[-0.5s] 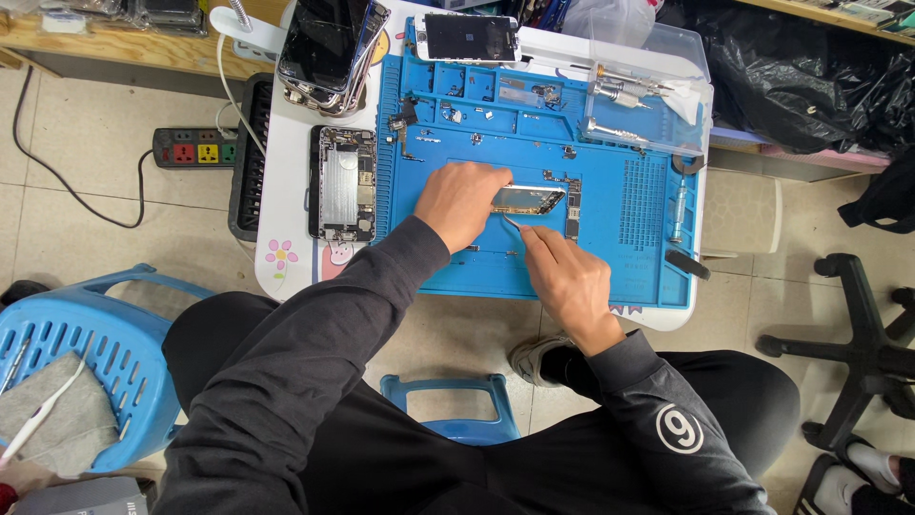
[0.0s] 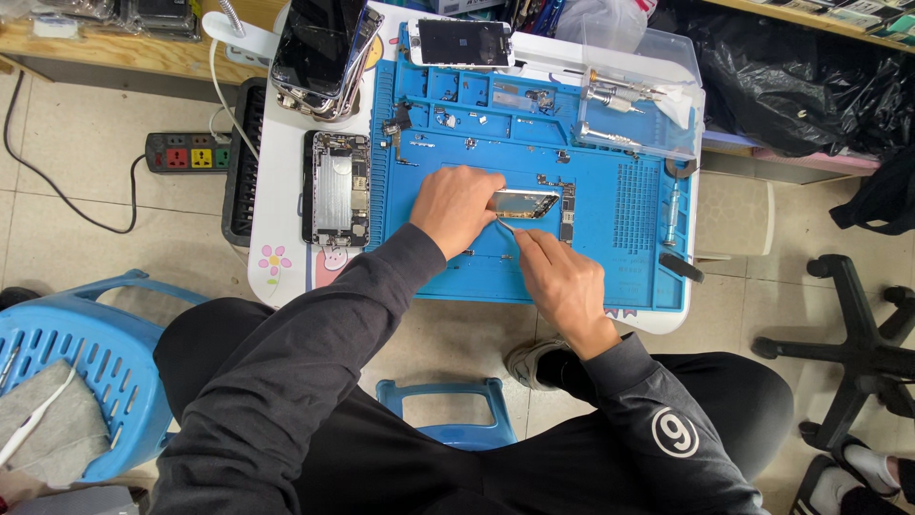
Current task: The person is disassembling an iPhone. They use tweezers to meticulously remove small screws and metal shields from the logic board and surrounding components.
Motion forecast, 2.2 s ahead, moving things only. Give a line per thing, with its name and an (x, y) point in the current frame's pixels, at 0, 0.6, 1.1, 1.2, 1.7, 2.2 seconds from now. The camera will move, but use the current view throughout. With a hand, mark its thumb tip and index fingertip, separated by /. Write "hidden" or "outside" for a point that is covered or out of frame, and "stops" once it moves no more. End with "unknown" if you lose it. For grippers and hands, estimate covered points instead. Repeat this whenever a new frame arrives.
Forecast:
blue-handled tweezers: (510, 230) (527, 231) (535, 227) (536, 226) (537, 226) (527, 228)
left hand: (488, 212)/(501, 186) (484, 210)/(493, 195) (483, 214)/(489, 206) stops
right hand: (530, 244)/(517, 236) (540, 238)/(532, 235) (541, 230)/(531, 229) (543, 230)/(533, 229) (541, 230)/(533, 226) (535, 234)/(526, 230)

